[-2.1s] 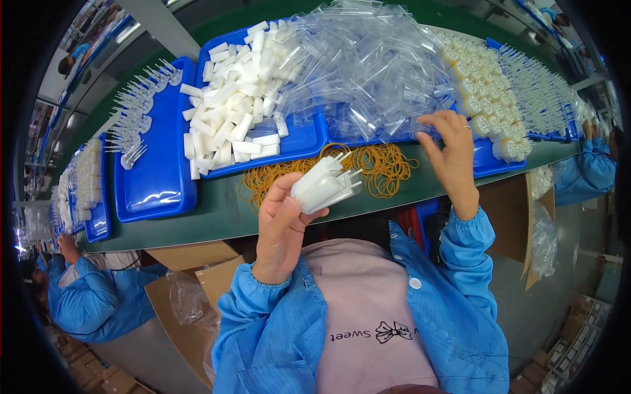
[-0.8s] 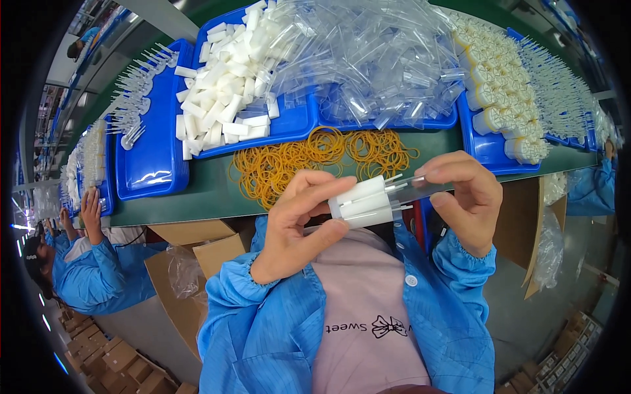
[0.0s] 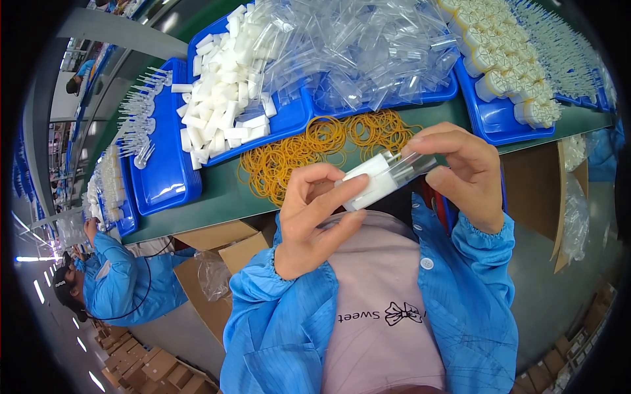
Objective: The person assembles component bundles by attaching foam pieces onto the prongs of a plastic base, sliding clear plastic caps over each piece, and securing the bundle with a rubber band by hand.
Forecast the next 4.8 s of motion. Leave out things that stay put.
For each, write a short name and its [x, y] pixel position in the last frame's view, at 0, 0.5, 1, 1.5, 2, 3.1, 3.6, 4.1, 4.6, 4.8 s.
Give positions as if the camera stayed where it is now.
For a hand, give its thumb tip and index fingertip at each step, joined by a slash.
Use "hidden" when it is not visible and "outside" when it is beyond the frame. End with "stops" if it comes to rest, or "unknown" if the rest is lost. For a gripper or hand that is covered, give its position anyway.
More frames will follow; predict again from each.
white foam bundle on pronged base: [369, 182] [362, 172] [349, 183] [358, 206] [351, 181] [372, 183] [363, 185] [316, 151] [324, 154] [322, 152]
clear plastic cap: [409, 167] [402, 170] [391, 183] [376, 186] [382, 171] [382, 197] hidden hidden hidden hidden
left hand: [358, 212]/[363, 180] [353, 198]/[350, 171] [349, 193]/[342, 179] [352, 192]/[353, 184] [351, 188]/[347, 175] [356, 211]/[340, 174] [348, 216]/[330, 176] [295, 179]/[294, 134] [297, 178]/[322, 142] [297, 175]/[320, 139]
right hand: [425, 173]/[413, 142] [413, 174]/[419, 151] [400, 188]/[403, 163] [397, 192]/[400, 174] [398, 170]/[399, 152] [396, 195]/[403, 183] [389, 202]/[393, 181] [417, 107]/[409, 88] [422, 103]/[409, 90] [427, 109]/[415, 86]

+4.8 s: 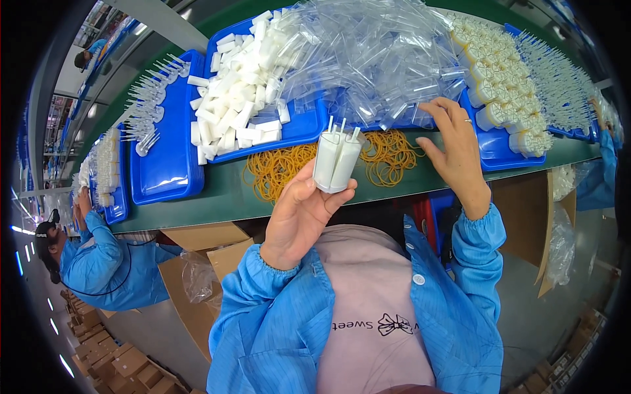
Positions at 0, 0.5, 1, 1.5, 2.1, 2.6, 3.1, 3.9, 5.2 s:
white foam bundle on pronged base: [335, 161] [340, 159] [363, 177] [359, 178] [353, 184] [358, 192] [357, 183] [334, 201] [196, 203]
clear plastic cap: [424, 115] [442, 120] [431, 161] [409, 176] [404, 184] [409, 191] [394, 180] [345, 188] hidden
left hand: [311, 179]/[332, 149] [314, 178]/[329, 142] [354, 206]/[347, 166] [355, 207]/[354, 172] [356, 203]/[354, 175] [360, 210]/[362, 189] [362, 200]/[348, 156] [318, 199]/[360, 178] [193, 195]/[198, 175]
right hand: [432, 132]/[425, 111] [457, 130]/[458, 116] [457, 165]/[457, 137] [433, 182]/[429, 154] [425, 196]/[428, 170] [424, 202]/[428, 174] [416, 177]/[415, 160] [339, 227]/[339, 149] [276, 157]/[274, 155]

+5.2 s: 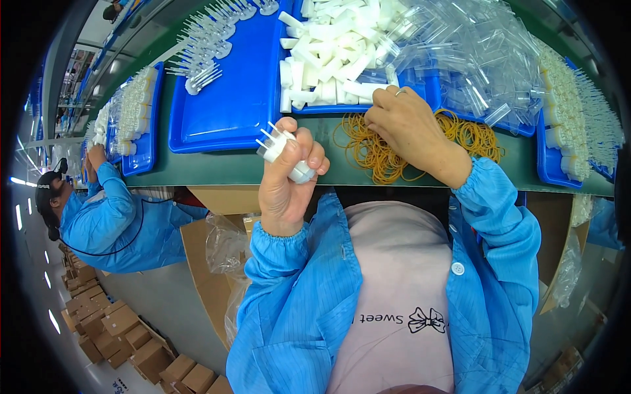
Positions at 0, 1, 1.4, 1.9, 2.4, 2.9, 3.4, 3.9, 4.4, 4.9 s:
white foam bundle on pronged base: [286, 156] [367, 144] [395, 141] [424, 180] [420, 154] [429, 162] [436, 163] [436, 157] stops
yellow rubber band: hidden [407, 170] [446, 159] [433, 152] [420, 146] [430, 166] [436, 173] [435, 166] [436, 169] [438, 158]
left hand: [288, 144]/[291, 122] [403, 171]/[396, 133] [404, 153]/[422, 123] [418, 151]/[435, 114] [427, 188]/[396, 100] [434, 203]/[397, 105] [432, 203]/[415, 108] [430, 196]/[396, 98] [428, 192]/[397, 98] [425, 179]/[397, 95]
right hand: [377, 124]/[376, 121] [440, 183]/[441, 169] [501, 185]/[488, 144] [412, 196]/[410, 163] [441, 189]/[451, 120] [445, 185]/[444, 124] [442, 196]/[464, 128] [438, 205]/[463, 118] [435, 196]/[454, 135] [445, 185]/[448, 131]

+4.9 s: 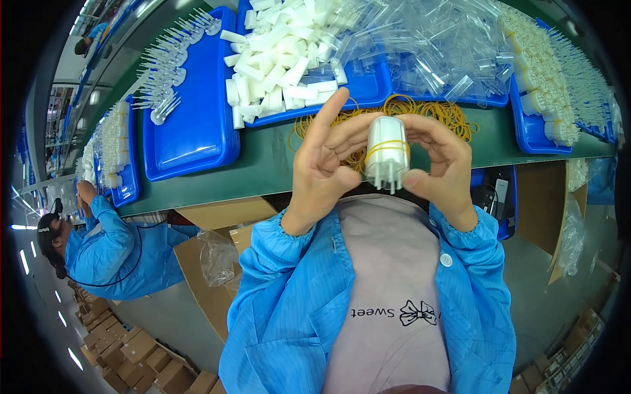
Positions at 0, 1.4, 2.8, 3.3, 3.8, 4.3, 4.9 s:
white foam bundle on pronged base: [386, 150] [400, 156] hidden hidden hidden hidden hidden
yellow rubber band: [386, 149] [403, 145] hidden hidden hidden hidden hidden
clear pronged plastic base: [163, 111] [163, 111] [160, 126] [172, 137] [171, 143] [276, 151] [320, 155]
white foam piece: hidden hidden hidden hidden hidden [306, 71] [361, 100]
left hand: [366, 177]/[336, 91] [393, 162]/[367, 99] [151, 130]/[150, 124] [176, 133]/[169, 127] [174, 136]/[165, 146] [272, 172]/[261, 161] [303, 170]/[302, 156]
right hand: [397, 177]/[400, 117] [398, 198]/[414, 127] [606, 208]/[616, 181] unknown

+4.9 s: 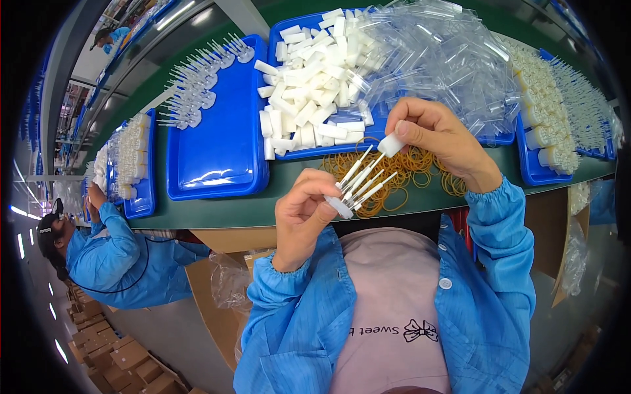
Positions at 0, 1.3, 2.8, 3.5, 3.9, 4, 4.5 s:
clear pronged plastic base: [353, 192] [319, 186] [323, 188] [326, 184] [326, 181] [321, 180] [305, 184]
white foam piece: [391, 145] [336, 181] [347, 185] [351, 189] [345, 177] [342, 174] [326, 176]
white foam piece: [332, 131] [334, 130] [358, 154] [341, 183] [335, 173] [332, 170] [318, 173]
left hand: [336, 205]/[334, 192] [319, 203]/[321, 190] [324, 203]/[330, 194] [329, 197]/[305, 169] [325, 193]/[321, 179] [319, 192]/[316, 179] [306, 196]/[303, 185]
right hand: [397, 126]/[391, 134] [339, 139]/[339, 125] [356, 137]/[355, 146] [346, 168]/[345, 171] [339, 150]/[335, 143] [331, 133]/[324, 123] [327, 108]/[321, 95]

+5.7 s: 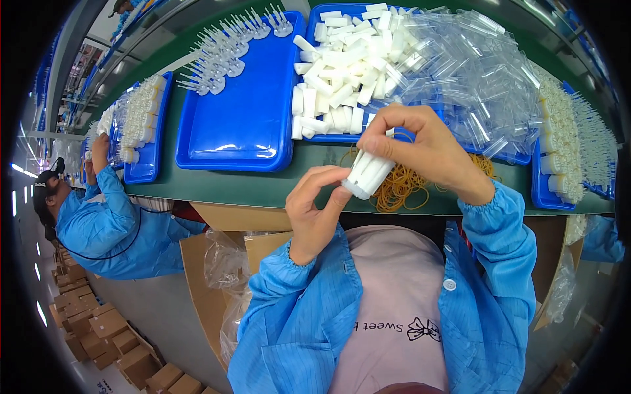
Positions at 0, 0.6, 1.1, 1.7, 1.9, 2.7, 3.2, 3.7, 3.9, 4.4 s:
clear pronged plastic base: [364, 177] [338, 174] [341, 179] [359, 195] [362, 196] [364, 196] [330, 186] [349, 183] [353, 185] [359, 185]
white foam piece: hidden [341, 120] [365, 107] [380, 140] [382, 149] [365, 190] hidden hidden hidden hidden
white foam piece: hidden hidden hidden hidden hidden hidden [322, 111] [358, 122] [363, 126] [361, 179]
left hand: [347, 186]/[343, 169] [332, 188]/[330, 174] [337, 198]/[337, 186] [347, 216]/[352, 206] [349, 222]/[359, 210] [349, 204]/[341, 190] [318, 202]/[318, 192] [331, 197]/[332, 188] [333, 199]/[334, 190] [341, 201]/[333, 184]
right hand: [367, 146]/[367, 142] [342, 134]/[335, 120] [373, 108]/[363, 106] [380, 116]/[378, 129] [378, 124]/[379, 136] [358, 174]/[365, 168] [333, 114]/[330, 107] [369, 106]/[351, 107] [375, 111]/[354, 104] [371, 172]/[364, 163]

